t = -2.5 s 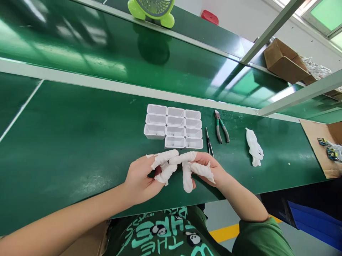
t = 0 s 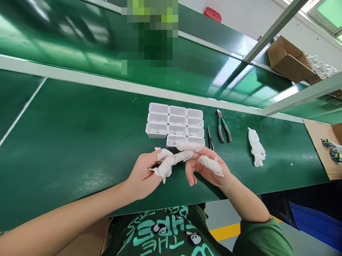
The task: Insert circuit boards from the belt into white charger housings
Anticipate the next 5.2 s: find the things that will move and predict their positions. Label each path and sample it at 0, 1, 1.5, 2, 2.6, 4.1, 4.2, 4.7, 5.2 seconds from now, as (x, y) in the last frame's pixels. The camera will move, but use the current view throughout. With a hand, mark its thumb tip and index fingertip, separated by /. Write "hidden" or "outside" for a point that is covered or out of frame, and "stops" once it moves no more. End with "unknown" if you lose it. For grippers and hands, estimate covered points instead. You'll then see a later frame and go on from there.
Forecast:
left hand: (173, 158)/(170, 171) (175, 164)/(172, 175) (171, 160)/(171, 174) (176, 163)/(172, 174) (176, 164)/(172, 174) (170, 161)/(166, 178) (171, 163)/(169, 176) (171, 163)/(167, 178) (173, 164)/(172, 173)

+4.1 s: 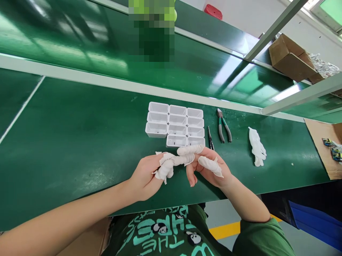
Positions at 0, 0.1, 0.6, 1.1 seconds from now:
left hand: (170, 162)/(166, 178) (171, 163)/(169, 176) (170, 163)/(167, 178) (173, 164)/(171, 173)

